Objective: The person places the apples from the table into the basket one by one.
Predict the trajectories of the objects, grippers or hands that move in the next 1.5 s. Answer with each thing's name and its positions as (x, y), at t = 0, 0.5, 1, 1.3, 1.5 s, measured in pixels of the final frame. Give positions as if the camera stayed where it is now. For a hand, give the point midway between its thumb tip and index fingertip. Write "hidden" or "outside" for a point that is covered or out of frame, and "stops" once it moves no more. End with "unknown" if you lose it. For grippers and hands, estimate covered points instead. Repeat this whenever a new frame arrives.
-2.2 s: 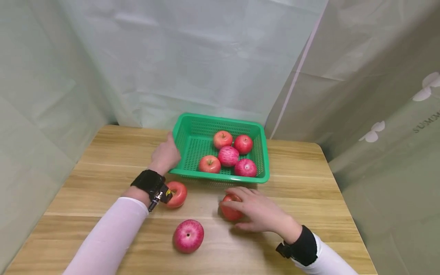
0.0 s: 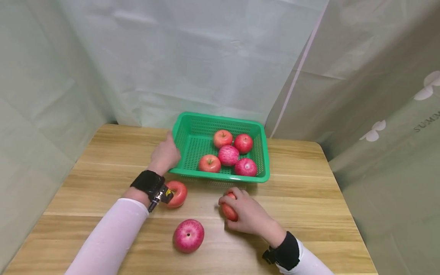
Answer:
orange-red apple: (232, 206) (232, 206) (230, 208) (229, 183) (226, 165)
right hand: (215, 213) (216, 214) (213, 218) (212, 193) (210, 171)

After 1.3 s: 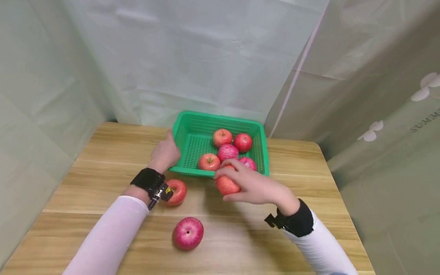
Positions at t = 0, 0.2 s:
orange-red apple: (228, 181) (226, 163)
right hand: (212, 191) (210, 169)

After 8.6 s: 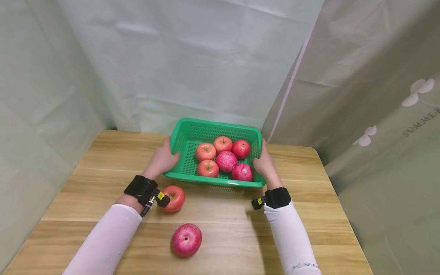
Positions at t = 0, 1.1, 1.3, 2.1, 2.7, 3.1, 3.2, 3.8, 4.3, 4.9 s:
pinkish-red apple: (186, 240) (186, 240) (186, 240) (188, 240) (188, 241) (189, 234) (188, 229) (184, 195) (185, 156) (189, 145)
left hand: (167, 144) (182, 188) (192, 218) (195, 248) (190, 253) (191, 242) (190, 238) (187, 202) (187, 161) (189, 148)

